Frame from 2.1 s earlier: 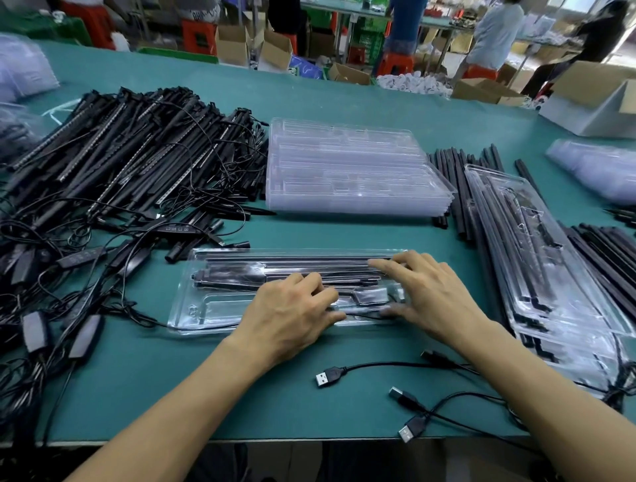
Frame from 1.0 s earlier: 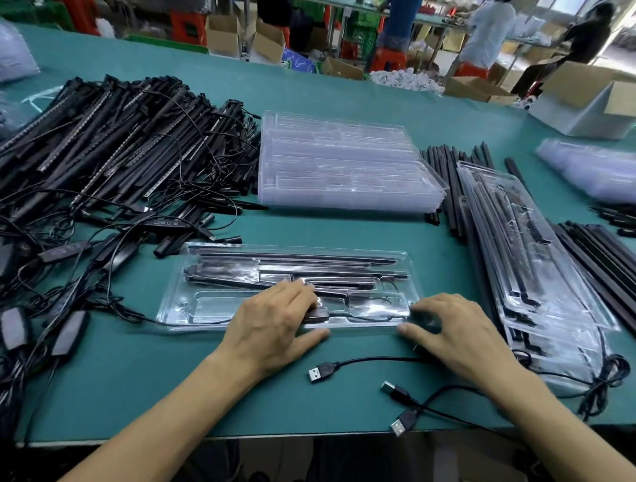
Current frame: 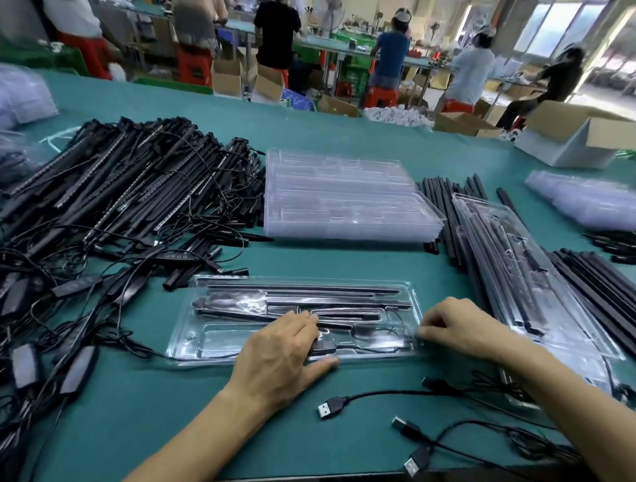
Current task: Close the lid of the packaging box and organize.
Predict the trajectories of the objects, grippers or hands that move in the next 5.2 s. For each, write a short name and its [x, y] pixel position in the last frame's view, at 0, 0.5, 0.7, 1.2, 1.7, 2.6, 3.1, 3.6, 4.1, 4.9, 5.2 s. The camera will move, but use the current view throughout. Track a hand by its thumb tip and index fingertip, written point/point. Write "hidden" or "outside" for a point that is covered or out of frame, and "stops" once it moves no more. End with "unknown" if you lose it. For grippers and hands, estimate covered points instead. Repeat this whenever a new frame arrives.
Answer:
clear plastic clamshell filled with black lamp parts: [296, 319] [307, 319] [310, 320] [315, 323] [312, 322] [305, 319] [304, 321] [306, 320] [316, 310] [333, 268] [374, 211]
left hand: [339, 369]/[317, 337] [317, 323]/[315, 323] [312, 331]/[308, 321] [323, 333]/[309, 305] [326, 334]/[301, 303] [307, 331]/[294, 296] [304, 324]/[301, 289] [223, 316]/[201, 325] [210, 283]/[196, 302] [237, 242]/[223, 290] [249, 225]/[238, 261]
right hand: [416, 334]/[425, 342] [422, 340]/[426, 320] [420, 341]/[429, 322] [421, 343]/[426, 324] [422, 343]/[427, 322] [315, 333]/[327, 315] [317, 332]/[315, 315] [307, 338]/[332, 312] [328, 315]/[338, 302] [276, 286]/[329, 278] [309, 260]/[357, 228]

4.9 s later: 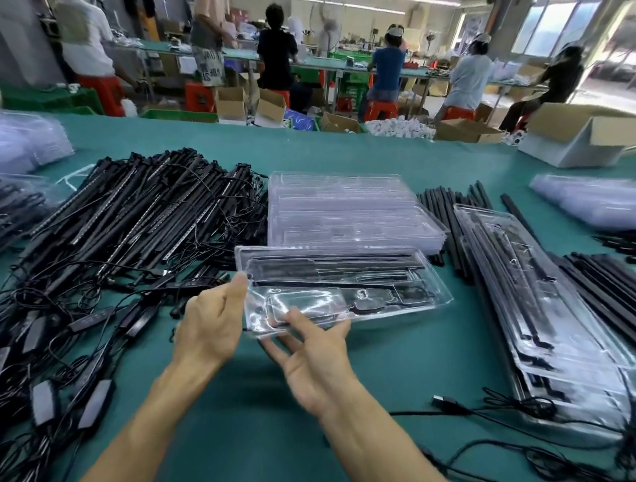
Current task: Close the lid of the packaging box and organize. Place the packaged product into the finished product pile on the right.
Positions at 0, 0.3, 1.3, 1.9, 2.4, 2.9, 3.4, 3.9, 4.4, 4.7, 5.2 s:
clear plastic clamshell filled with black lamp parts: [338, 287] [374, 230] [521, 278] [513, 261] stops
clear hinged plastic clamshell: hidden hidden hidden hidden hidden hidden [344, 207] [345, 204] [346, 200] [339, 116] [335, 331]
short black pointed spike: hidden hidden [239, 323] [240, 317] [222, 312] [222, 312] [222, 312] [222, 312] [222, 312] [222, 312] hidden
left hand: [239, 272]/[229, 318] [249, 255]/[242, 290] [296, 314]/[299, 310] [279, 316]/[272, 312] [268, 280]/[272, 271] [263, 259]/[262, 243] [266, 243]/[271, 237] [266, 243]/[280, 236] [287, 241]/[278, 239] [289, 245]/[279, 239] [217, 285]/[228, 278]
right hand: [279, 313]/[333, 300] [309, 285]/[355, 251] [593, 302]/[592, 285] [439, 276]/[448, 258] [331, 249]/[325, 242] [266, 236]/[278, 238] [278, 246]/[275, 243] [273, 204]/[281, 209] [312, 183]/[315, 189] [281, 122]/[284, 133] [243, 396]/[265, 404]

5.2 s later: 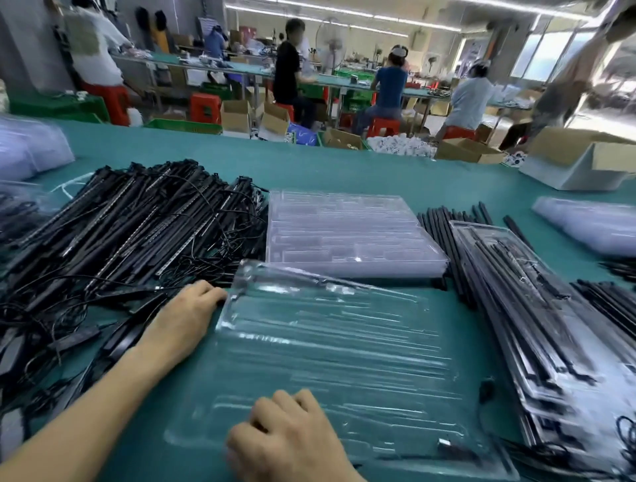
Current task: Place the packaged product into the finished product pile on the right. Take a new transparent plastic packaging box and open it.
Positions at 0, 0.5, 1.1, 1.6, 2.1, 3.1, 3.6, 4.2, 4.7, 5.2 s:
clear hinged plastic clamshell: [333, 363] [321, 373] [317, 365] [327, 358] [323, 358] [326, 352] [332, 354] stops
long black rod: hidden hidden hidden [355, 281] [327, 310] [325, 361] [332, 360] stops
short black pointed spike: hidden hidden hidden hidden hidden hidden [210, 300] [293, 328] [379, 386] [376, 396]
left hand: [210, 304]/[222, 296] [238, 301]/[219, 294] [235, 291]/[216, 308] [226, 308]/[217, 288] [222, 301]/[213, 293] [230, 307]/[218, 288] [213, 297]/[223, 287] [294, 334]/[295, 318] [267, 341]/[260, 321] [263, 331]/[254, 317]
right hand: [230, 435]/[254, 444] [439, 305]/[454, 285] [448, 294]/[456, 280] [393, 258]/[392, 245] [230, 310]/[224, 290] [267, 361]/[255, 350] [275, 360]/[278, 331] [306, 324]/[299, 303] [390, 392]/[378, 383] [382, 398]/[391, 410]

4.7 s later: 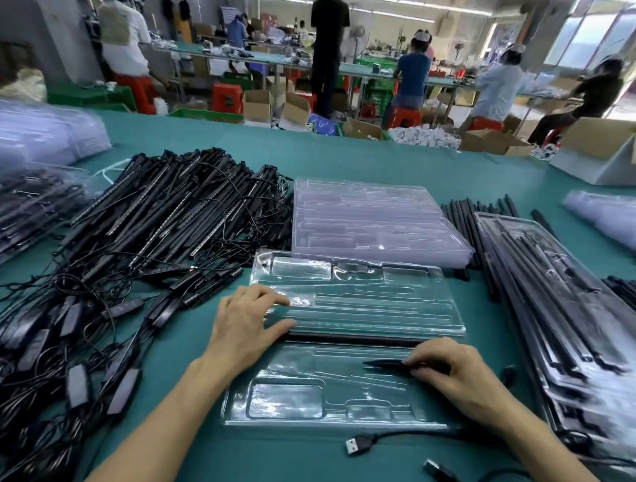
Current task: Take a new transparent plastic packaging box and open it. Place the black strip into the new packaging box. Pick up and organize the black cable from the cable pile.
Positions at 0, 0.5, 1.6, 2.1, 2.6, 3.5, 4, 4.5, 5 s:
folded black LED light bars with cable: hidden hidden hidden hidden [170, 217] [407, 228] [448, 192] [451, 198] [356, 244]
left hand: [295, 320]/[288, 302] [292, 311]/[283, 298] [210, 247]/[199, 242] [191, 254]/[182, 250] [164, 237]/[145, 215] [341, 218]/[347, 212] [259, 243]/[243, 236] [232, 221]/[225, 227] [229, 208]/[229, 225]
right hand: [412, 374]/[402, 364] [405, 378]/[414, 389] [392, 379]/[393, 354] [396, 379]/[394, 354] [398, 383]/[394, 359] [349, 243]/[378, 209] [437, 165]/[421, 172] [442, 174]/[431, 183] [350, 203]/[346, 220]

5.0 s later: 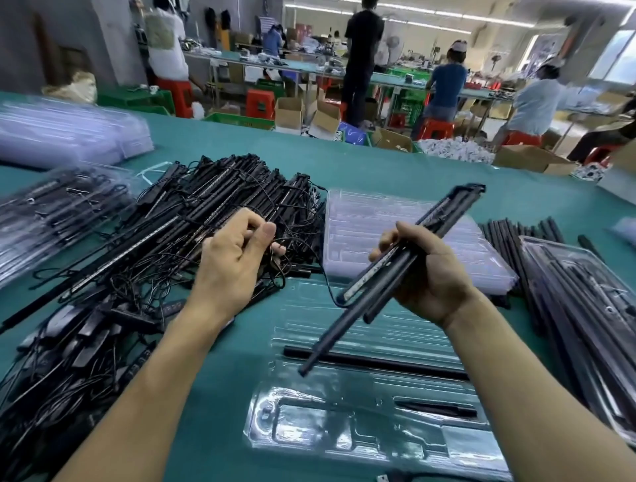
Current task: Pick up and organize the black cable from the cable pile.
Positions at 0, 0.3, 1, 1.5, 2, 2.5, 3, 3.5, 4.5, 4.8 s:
folded black LED light bars with cable: [402, 266] [446, 227] [437, 245] [320, 287] [356, 278] [328, 231] [348, 230] [440, 213] [398, 253] [399, 236]
left hand: [273, 221]/[272, 237] [263, 270]/[270, 245] [258, 293]/[266, 271] [270, 274]/[222, 276] [198, 265]/[216, 276] [199, 192]/[193, 216] [300, 264]/[314, 212] [272, 290]/[239, 303] [164, 185]/[185, 190] [241, 206]/[251, 198]
right hand: [397, 223]/[393, 240] [445, 200]/[431, 211] [402, 221]/[396, 233] [277, 284]/[269, 264] [320, 247]/[320, 255] [294, 192]/[286, 193] [309, 212]/[312, 220] [414, 178]/[421, 185] [364, 228]/[376, 230] [363, 223]/[364, 215]

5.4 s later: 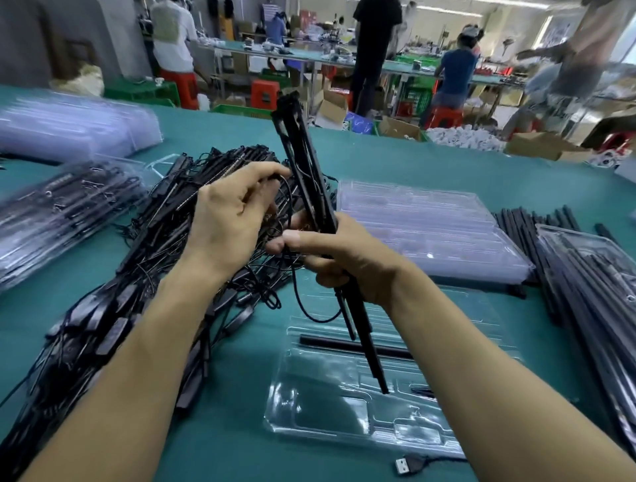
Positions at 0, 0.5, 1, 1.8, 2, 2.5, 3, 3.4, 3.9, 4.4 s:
folded black LED light bars with cable: [325, 231] [359, 229] [402, 226] [435, 202] [432, 220] [478, 143] [486, 218] [412, 191] [436, 182] [462, 206]
left hand: [272, 176]/[285, 165] [279, 222]/[281, 211] [276, 175]/[276, 201] [323, 325]/[288, 343] [301, 231]/[276, 263] [404, 191]/[393, 142] [285, 146]/[268, 179] [370, 162]/[346, 168] [294, 282]/[270, 292] [239, 216]/[217, 246]
right hand: [284, 237]/[291, 231] [323, 212]/[327, 222] [362, 217]/[367, 209] [394, 195]/[396, 218] [390, 210]/[396, 227] [418, 134]/[417, 153] [437, 200]/[446, 207] [362, 208]/[364, 184] [397, 180]/[407, 195] [419, 204]/[429, 210]

